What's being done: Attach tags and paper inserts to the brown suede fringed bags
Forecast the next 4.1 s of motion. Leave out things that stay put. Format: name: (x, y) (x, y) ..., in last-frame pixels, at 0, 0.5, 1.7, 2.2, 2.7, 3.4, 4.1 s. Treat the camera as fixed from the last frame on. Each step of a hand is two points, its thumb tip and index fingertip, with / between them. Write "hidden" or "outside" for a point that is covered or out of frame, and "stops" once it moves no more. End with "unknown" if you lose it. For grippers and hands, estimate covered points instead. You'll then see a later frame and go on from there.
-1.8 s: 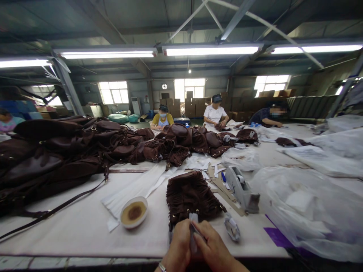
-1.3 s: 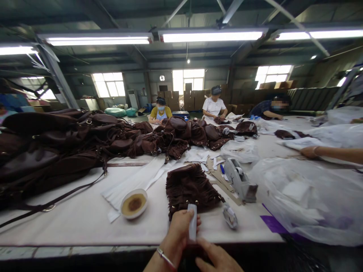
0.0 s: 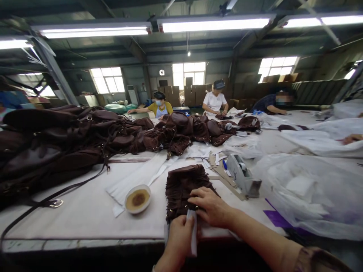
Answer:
white paper wrap: (192, 230) (191, 232) (195, 237) (196, 244) (196, 239) stops
left hand: (193, 215)/(195, 223) (194, 213)/(194, 223) (197, 219)/(198, 232) (197, 223)/(199, 234) (196, 217)/(199, 229) (198, 220)/(199, 231) (199, 219)/(200, 228)
right hand: (200, 211)/(188, 204) (190, 217)/(178, 207) (191, 220)/(180, 206) (197, 215)/(184, 217) (198, 217)/(190, 222) (197, 220)/(195, 223) (196, 218)/(194, 220)

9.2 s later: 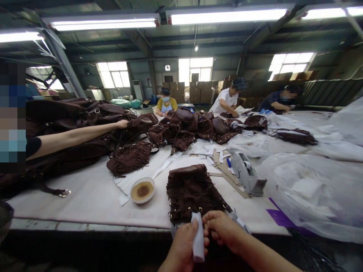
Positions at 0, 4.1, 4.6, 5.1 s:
white paper wrap: (198, 236) (196, 225) (196, 227) (200, 230)
right hand: (203, 222)/(203, 224) (195, 237)/(200, 248) (199, 240)/(197, 250) (200, 234)/(207, 248)

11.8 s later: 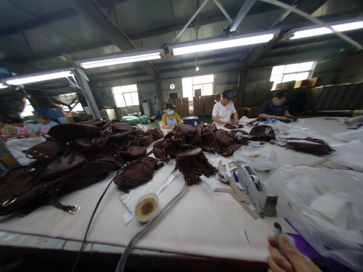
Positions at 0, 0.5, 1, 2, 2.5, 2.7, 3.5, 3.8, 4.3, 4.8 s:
long paper-wrapped bag strap: hidden hidden (164, 216) (166, 208) (165, 209) stops

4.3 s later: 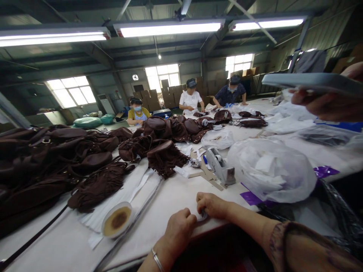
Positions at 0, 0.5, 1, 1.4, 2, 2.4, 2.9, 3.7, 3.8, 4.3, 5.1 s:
right hand: (205, 209)/(199, 216) (201, 210)/(196, 210) (206, 213)/(205, 217) (205, 207)/(202, 209) (198, 208)/(197, 209) (196, 208)/(196, 209) (195, 205)/(196, 205) (195, 204)/(197, 203) (194, 201)/(197, 201) (194, 201)/(195, 199) (198, 206)/(197, 205)

